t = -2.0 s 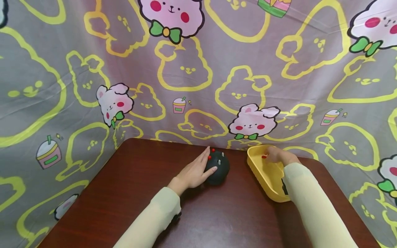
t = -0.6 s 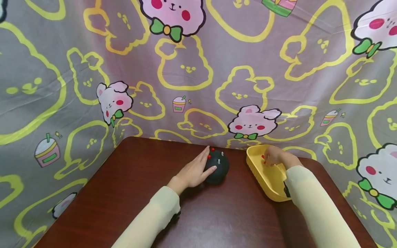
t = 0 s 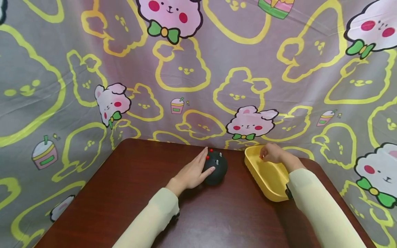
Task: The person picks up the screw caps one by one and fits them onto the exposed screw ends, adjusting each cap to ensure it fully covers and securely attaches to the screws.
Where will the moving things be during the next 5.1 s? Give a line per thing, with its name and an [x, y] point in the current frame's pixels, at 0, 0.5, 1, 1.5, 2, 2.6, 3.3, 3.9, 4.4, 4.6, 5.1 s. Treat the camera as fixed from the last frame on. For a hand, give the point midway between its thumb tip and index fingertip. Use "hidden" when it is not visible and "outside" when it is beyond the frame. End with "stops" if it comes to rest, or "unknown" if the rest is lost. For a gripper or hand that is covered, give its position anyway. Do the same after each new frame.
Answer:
small red screw cap: [263, 158] [262, 157] [257, 154] [249, 153] [243, 152] [236, 151] [225, 152] [223, 154] stops
right hand: [263, 160] [262, 158] [256, 155] [247, 153] [242, 155] [234, 153] [224, 154] [222, 157] [224, 158] [226, 159] [237, 157]

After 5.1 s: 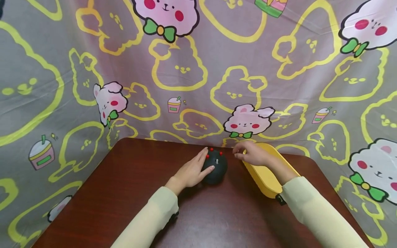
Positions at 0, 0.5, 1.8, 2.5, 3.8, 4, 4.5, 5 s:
right hand: [234, 156] [244, 152] [256, 150] [259, 155] unknown

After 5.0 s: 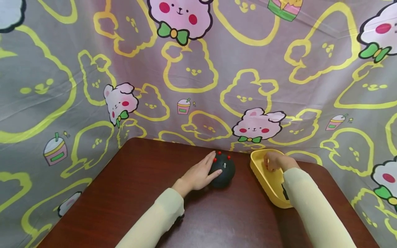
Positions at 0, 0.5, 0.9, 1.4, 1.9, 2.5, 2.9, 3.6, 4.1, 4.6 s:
small red screw cap: [267, 162] hidden hidden hidden hidden hidden hidden hidden [230, 161] [227, 162]
right hand: [270, 170] [270, 167] [268, 165] [266, 161] [264, 159] [258, 157] [251, 156] [239, 158] [230, 161] [225, 162]

